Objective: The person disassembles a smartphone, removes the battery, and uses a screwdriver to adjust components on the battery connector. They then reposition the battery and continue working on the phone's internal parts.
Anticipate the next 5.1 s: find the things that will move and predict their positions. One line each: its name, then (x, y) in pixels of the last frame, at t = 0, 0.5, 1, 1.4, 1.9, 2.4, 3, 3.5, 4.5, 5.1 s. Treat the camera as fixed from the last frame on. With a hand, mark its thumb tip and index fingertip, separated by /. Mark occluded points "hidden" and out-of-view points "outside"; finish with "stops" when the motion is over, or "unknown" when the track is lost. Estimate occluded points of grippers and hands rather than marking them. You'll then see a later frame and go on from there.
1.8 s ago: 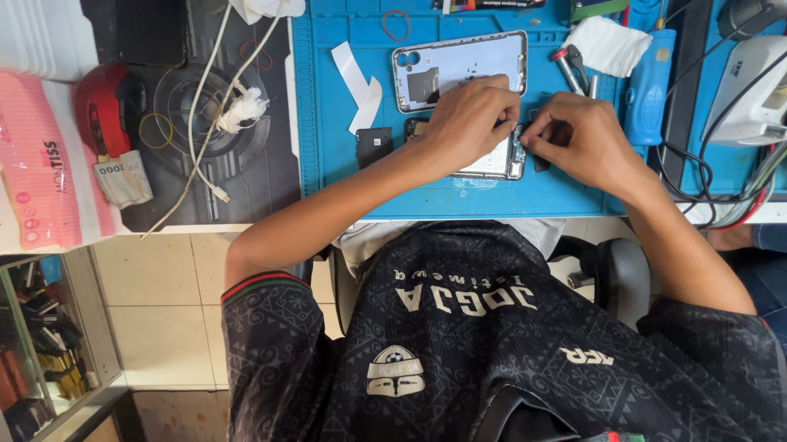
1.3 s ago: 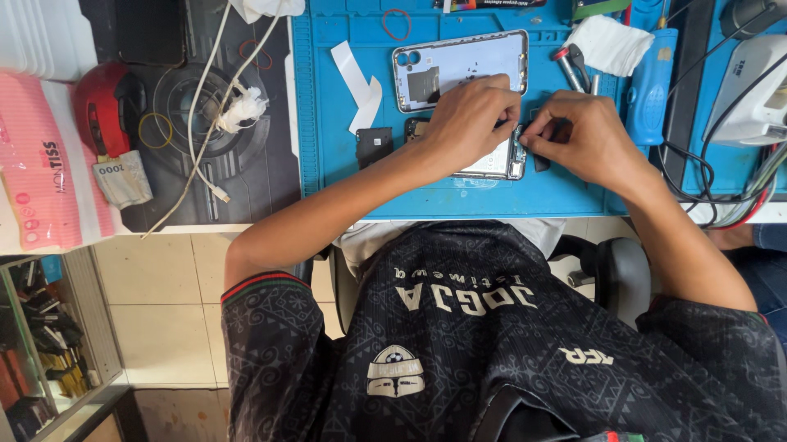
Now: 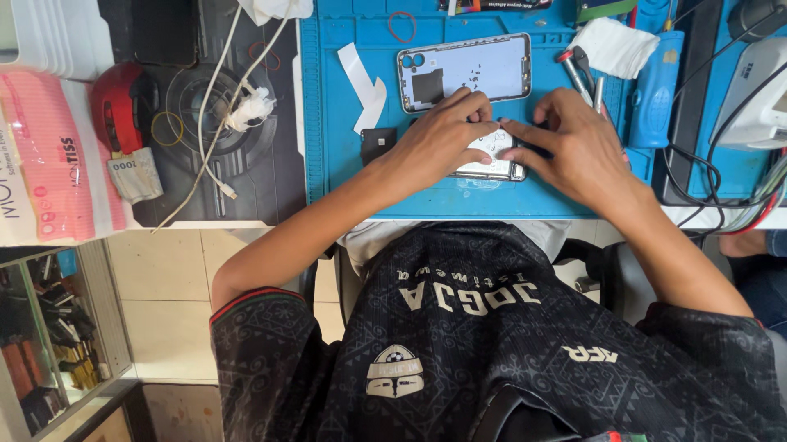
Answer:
narrow black speaker cover: (543, 145) (543, 145) (543, 145) (543, 145) (546, 143) (542, 145) (518, 154) (517, 153) (519, 147) (522, 149)
left hand: (487, 166)/(499, 129) (487, 166)/(498, 130) (491, 164)/(511, 126) (504, 177)/(515, 127) (467, 184)/(487, 96) (452, 194)/(462, 103) (421, 179)/(417, 104) (481, 164)/(492, 109) (512, 174)/(518, 108) (513, 176)/(519, 129)
right hand: (508, 162)/(507, 126) (511, 183)/(519, 132) (525, 179)/(539, 133) (513, 188)/(528, 149) (542, 175)/(546, 113) (543, 177)/(538, 102) (523, 184)/(525, 98) (520, 186)/(521, 98) (527, 170)/(526, 91) (505, 193)/(538, 138)

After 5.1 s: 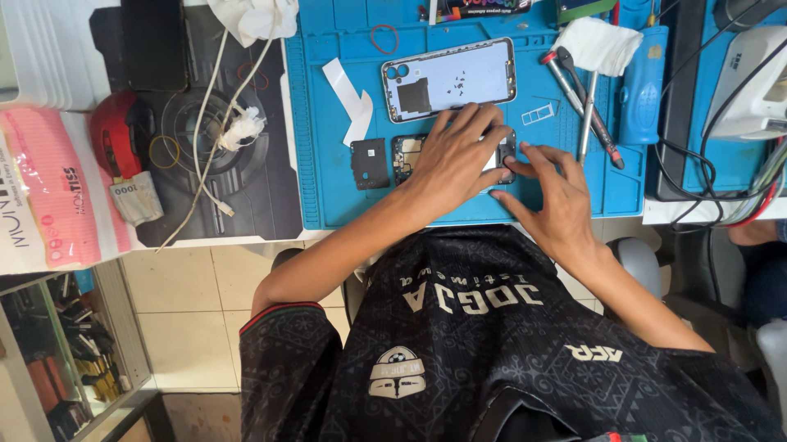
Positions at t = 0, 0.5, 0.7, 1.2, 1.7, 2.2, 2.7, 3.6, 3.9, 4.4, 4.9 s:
black motherboard cover plate: (369, 163) (369, 163) (369, 163) (369, 163) (369, 163) (378, 166) (364, 172) (402, 168) stops
left hand: (503, 179)/(506, 132) (503, 177)/(502, 134) (503, 174)/(505, 129) (503, 178)/(504, 133) (499, 184)/(497, 130) (403, 188)/(379, 116) (385, 192)/(368, 120) (421, 201)/(415, 113) (421, 204)/(410, 114) (414, 190)/(407, 124) (415, 188)/(403, 143)
right hand: (496, 196)/(525, 140) (496, 190)/(512, 151) (498, 189)/(512, 148) (496, 192)/(511, 142) (496, 195)/(506, 146) (493, 187)/(512, 134) (497, 184)/(530, 105) (433, 172)/(426, 131) (434, 175)/(426, 138) (432, 178)/(428, 157) (426, 186)/(430, 155)

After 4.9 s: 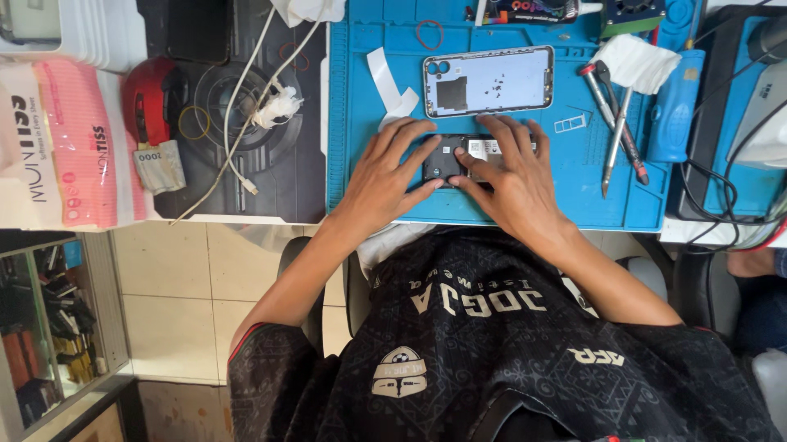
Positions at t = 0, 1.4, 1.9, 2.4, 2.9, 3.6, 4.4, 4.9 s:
silver screwdriver with red cap: (601, 99) (601, 99) (601, 99) (600, 97) (634, 54) (575, 30) (569, 38) (515, 101)
left hand: (441, 186)/(437, 140) (449, 192)/(451, 139) (456, 188)/(459, 141) (461, 188)/(459, 138) (467, 189)/(467, 141) (467, 176)/(467, 140) (464, 170)/(466, 141) (463, 181)/(460, 143)
right hand: (453, 185)/(460, 155) (611, 121)/(623, 104) (624, 123)/(634, 110) (604, 98)/(607, 92) (634, 63)/(643, 63) (551, 50)/(585, 17) (548, 59)/(582, 25) (497, 120)/(549, 56)

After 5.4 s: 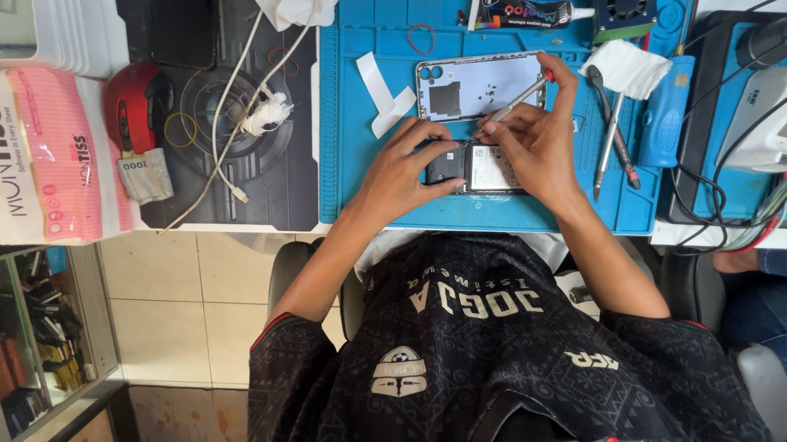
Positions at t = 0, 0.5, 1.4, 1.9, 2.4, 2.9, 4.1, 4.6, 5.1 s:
silver screwdriver with red cap: (510, 106) (516, 106) (510, 111) (503, 109) (506, 107) (502, 112) (468, 122) (465, 114) (457, 128)
left hand: (458, 185)/(455, 148) (459, 182)/(454, 149) (454, 168)/(451, 139) (220, 7)/outside outside (429, 129)/(432, 109) (451, 150)/(458, 139) stops
right hand: (492, 125)/(542, 65) (494, 125)/(546, 66) (488, 131)/(534, 72) (483, 129)/(527, 67) (485, 127)/(533, 62) (483, 130)/(522, 70) (476, 128)/(461, 106) (471, 132)/(463, 112) (457, 136)/(455, 115)

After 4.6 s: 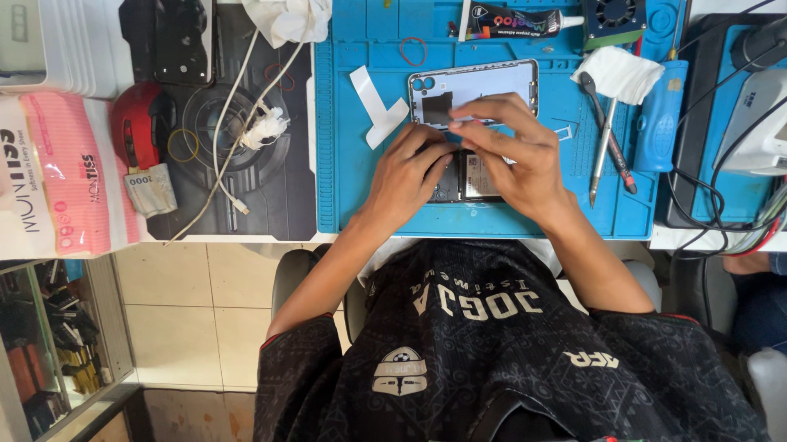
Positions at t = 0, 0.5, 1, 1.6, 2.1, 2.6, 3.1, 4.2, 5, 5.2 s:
silver screwdriver with red cap: (456, 126) (449, 140) (448, 127) (453, 131) (447, 139) (456, 136) (450, 145) (449, 136) (456, 123) (467, 132)
white paper strip: (368, 95) (368, 95) (368, 95) (368, 95) (368, 95) (368, 95) (368, 95) (355, 96) (335, 91) (335, 91)
white paper strip: (387, 124) (387, 124) (387, 124) (387, 124) (387, 124) (387, 124) (387, 124) hidden (369, 96) (372, 107)
left hand: (447, 160)/(450, 149) (446, 161)/(449, 151) (445, 161)/(448, 151) (445, 161)/(448, 150) (444, 161)/(447, 151) (444, 162)/(446, 152) (444, 162)/(446, 152) (428, 149)/(426, 136) (431, 147)/(429, 132) (432, 148)/(432, 138)
right hand: (463, 143)/(454, 125) (450, 147)/(446, 127) (449, 154)/(445, 126) (454, 146)/(451, 121) (452, 148)/(445, 125) (455, 146)/(457, 123) (451, 151)/(447, 132) (473, 149)/(447, 129) (462, 141)/(462, 118) (472, 135)/(465, 111)

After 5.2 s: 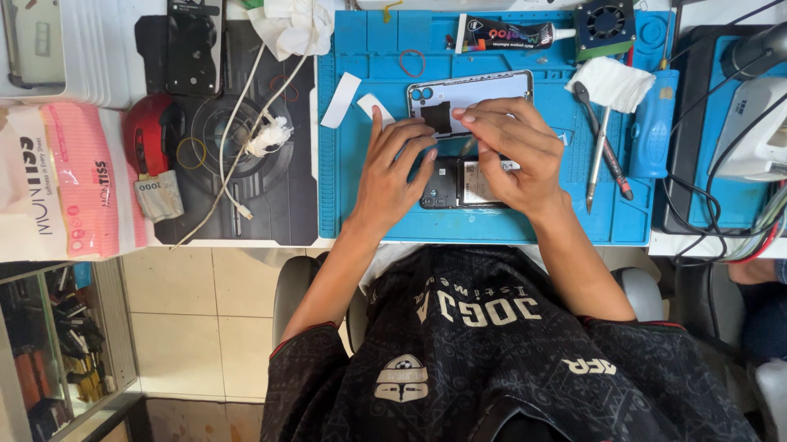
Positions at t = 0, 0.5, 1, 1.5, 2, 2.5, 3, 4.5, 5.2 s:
left hand: (433, 152)/(433, 143) (441, 157)/(442, 146) (441, 158)/(442, 148) (439, 133)/(443, 124) (459, 119)/(458, 110) (460, 117)/(456, 110) (428, 142)/(418, 131) (443, 155)/(437, 140) (441, 156)/(439, 142)
right hand: (471, 138)/(464, 115) (471, 140)/(460, 122) (457, 156)/(460, 133) (454, 158)/(457, 131) (459, 146)/(456, 126) (458, 146)/(454, 127) (454, 151)/(454, 131) (476, 134)/(481, 100) (465, 139)/(458, 104)

